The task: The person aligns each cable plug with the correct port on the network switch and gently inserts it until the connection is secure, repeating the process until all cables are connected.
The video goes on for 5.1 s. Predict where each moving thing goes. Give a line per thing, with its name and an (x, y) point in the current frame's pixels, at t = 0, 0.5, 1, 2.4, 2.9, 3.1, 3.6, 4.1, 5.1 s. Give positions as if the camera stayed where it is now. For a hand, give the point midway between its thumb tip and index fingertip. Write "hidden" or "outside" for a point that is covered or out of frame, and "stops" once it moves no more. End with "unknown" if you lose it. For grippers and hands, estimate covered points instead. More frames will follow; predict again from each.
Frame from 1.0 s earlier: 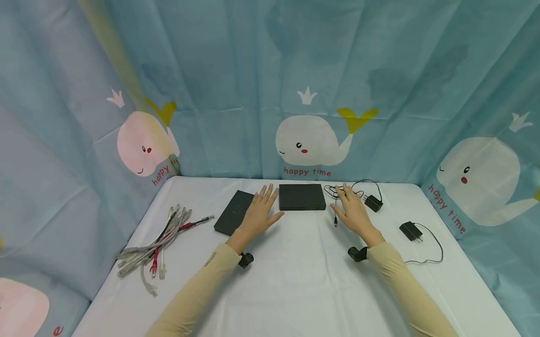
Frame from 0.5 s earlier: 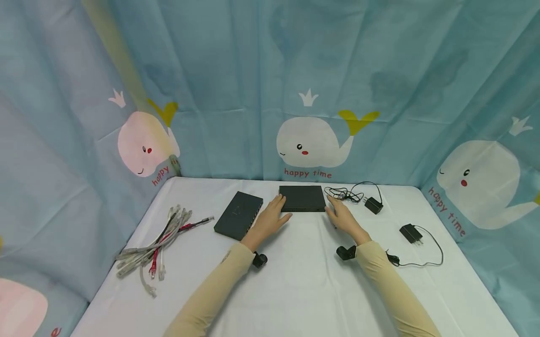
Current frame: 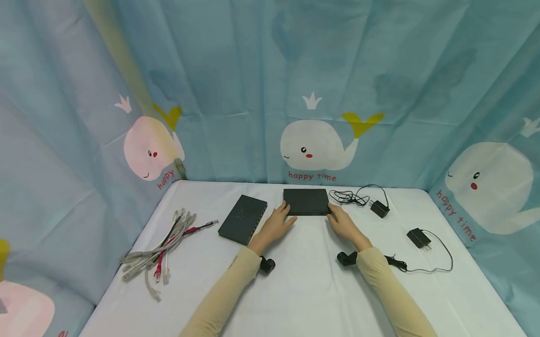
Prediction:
black network switch: (306, 201) (306, 202) (306, 207) (305, 218) stops
black power adapter with cord: (359, 199) (359, 199) (359, 199) (359, 199) (360, 199) (360, 199) (358, 201) (362, 211) (364, 222)
left hand: (288, 212) (289, 215) (289, 221) (288, 227) (300, 221) (300, 221) (299, 223) (299, 225) (302, 228)
right hand: (324, 210) (325, 214) (326, 218) (333, 222) (336, 222) (336, 223) (338, 231) (341, 242) (329, 242)

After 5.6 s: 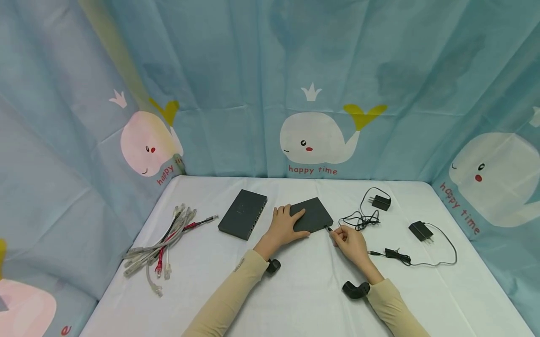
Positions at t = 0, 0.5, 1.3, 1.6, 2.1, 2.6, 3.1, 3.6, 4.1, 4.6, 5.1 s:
black network switch: (308, 216) (308, 216) (308, 216) (308, 216) (305, 219) (306, 220) (306, 224) (306, 227) stops
left hand: (303, 223) (303, 223) (302, 223) (301, 222) (289, 218) (288, 224) (290, 234) (294, 244) (301, 251) (311, 255) (297, 219)
right hand: (328, 237) (325, 236) (322, 232) (322, 232) (314, 230) (312, 233) unknown

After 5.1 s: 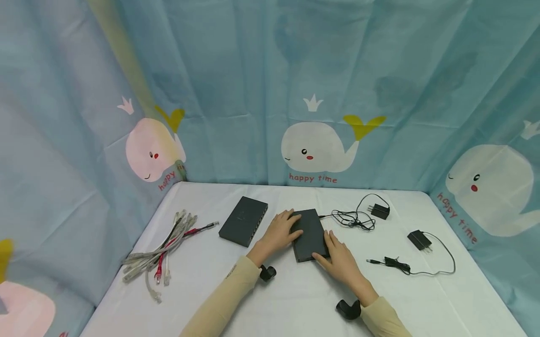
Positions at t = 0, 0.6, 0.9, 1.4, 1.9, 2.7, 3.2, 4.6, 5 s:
left hand: (297, 225) (293, 222) (291, 223) (290, 227) (290, 231) (288, 235) (267, 224) (181, 224) (177, 219)
right hand: (315, 245) (316, 249) (317, 247) (320, 246) (323, 243) (328, 238) (328, 237) unknown

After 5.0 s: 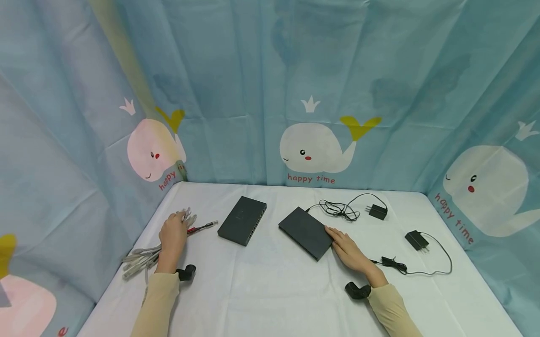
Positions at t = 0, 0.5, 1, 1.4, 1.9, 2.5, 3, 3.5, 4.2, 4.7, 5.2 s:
short gray ethernet cable: (163, 245) (158, 242) (177, 246) (200, 253) (221, 258) (243, 266) (259, 273) (275, 277) (280, 279) (282, 281) (285, 282)
left hand: (177, 218) (179, 213) (198, 218) (217, 228) (240, 241) (268, 258) (285, 265) (303, 270) (309, 267) (313, 267) (316, 263)

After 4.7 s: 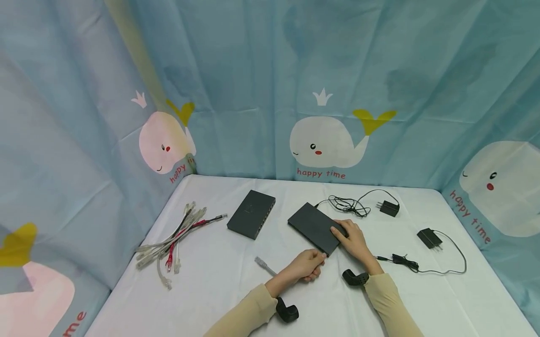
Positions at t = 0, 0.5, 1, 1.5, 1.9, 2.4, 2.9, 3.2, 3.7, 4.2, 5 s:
left hand: (321, 263) (325, 259) (325, 256) (324, 255) (323, 255) (324, 254) (325, 254) (324, 255) (303, 239) (261, 221) (197, 215)
right hand: (328, 226) (331, 224) (331, 232) (323, 237) stops

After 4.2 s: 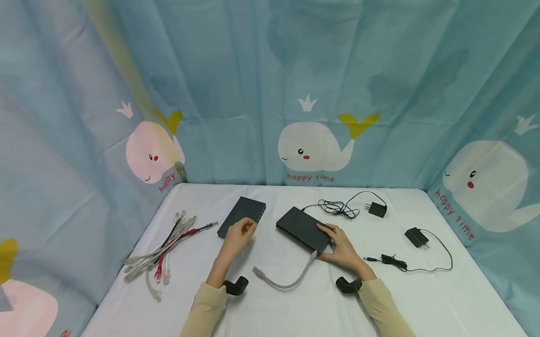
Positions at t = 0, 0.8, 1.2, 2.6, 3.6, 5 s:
short gray ethernet cable: hidden hidden hidden (168, 249) (209, 266) (262, 282)
left hand: (251, 227) (187, 223) (178, 227) (190, 223) (228, 235) (285, 253)

